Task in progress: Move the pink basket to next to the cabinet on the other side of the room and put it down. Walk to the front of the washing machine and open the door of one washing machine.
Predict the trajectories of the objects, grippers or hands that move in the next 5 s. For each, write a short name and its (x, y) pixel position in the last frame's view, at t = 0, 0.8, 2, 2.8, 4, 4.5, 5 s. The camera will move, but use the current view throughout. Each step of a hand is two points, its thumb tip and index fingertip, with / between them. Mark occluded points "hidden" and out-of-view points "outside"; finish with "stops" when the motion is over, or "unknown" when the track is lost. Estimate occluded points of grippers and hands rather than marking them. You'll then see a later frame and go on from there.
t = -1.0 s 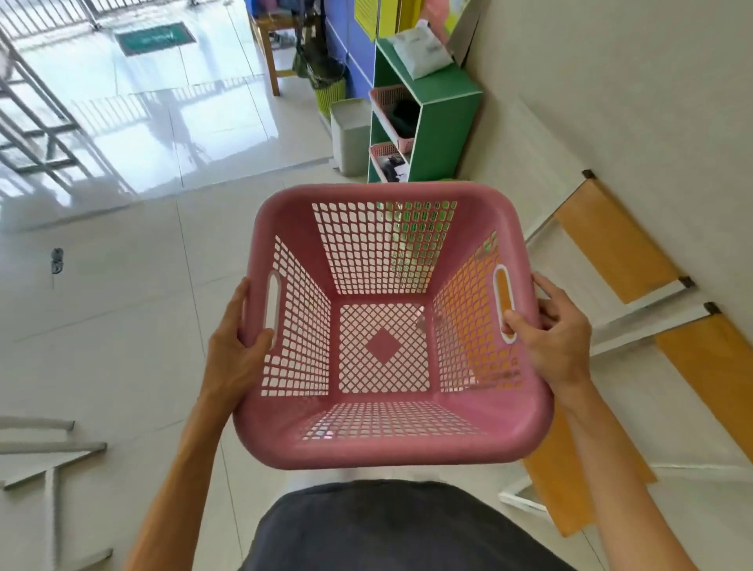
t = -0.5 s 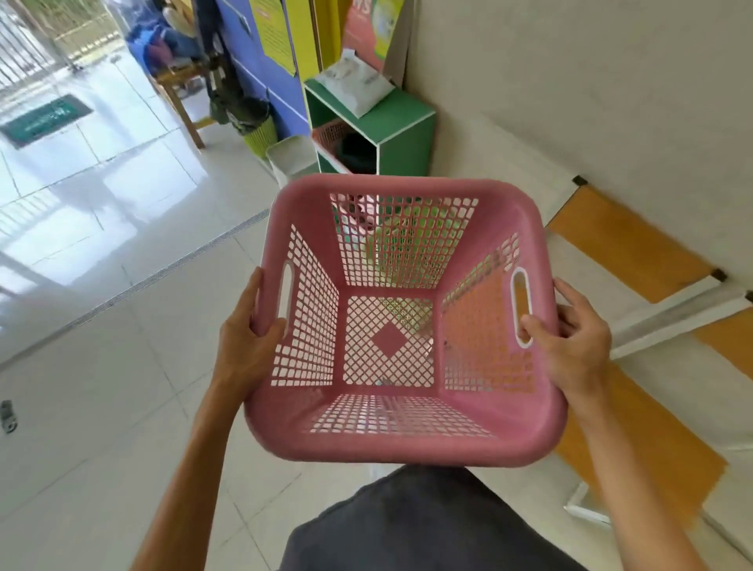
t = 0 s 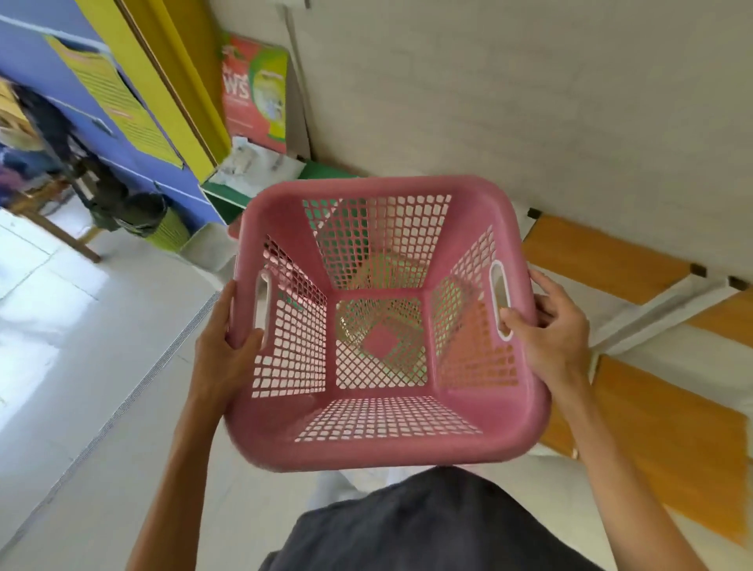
pink plastic laundry basket: (385, 324) (357, 241) (399, 301) (399, 307) (410, 342) stops
left hand: (257, 333)/(232, 279) (287, 201)/(295, 159) (341, 289)/(345, 266) (351, 292)/(352, 276) (423, 283)/(439, 276) unknown
right hand: (501, 313)/(528, 267) (441, 289)/(481, 268) (446, 328)/(456, 315) (438, 334)/(454, 321) (475, 372)/(483, 395) outside outside

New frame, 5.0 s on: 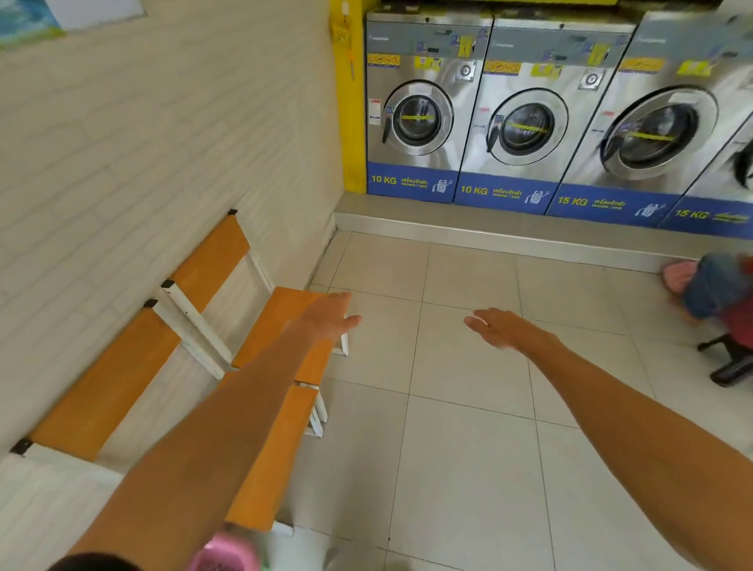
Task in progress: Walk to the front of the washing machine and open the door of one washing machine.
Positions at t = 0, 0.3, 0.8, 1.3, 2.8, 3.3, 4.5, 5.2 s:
left hand: (357, 314)/(344, 293) (381, 267)/(365, 251) (395, 172)/(383, 168) (424, 148)/(418, 142) (486, 75)/(490, 66) (489, 85)/(500, 74) (483, 97)/(497, 78) (490, 100)/(498, 80)
right hand: (468, 320)/(476, 313) (491, 266)/(497, 267) (482, 181)/(487, 197) (496, 155)/(503, 165) (502, 112)/(510, 115) (493, 124)/(503, 130) (496, 144)/(500, 146) (523, 161)/(525, 160)

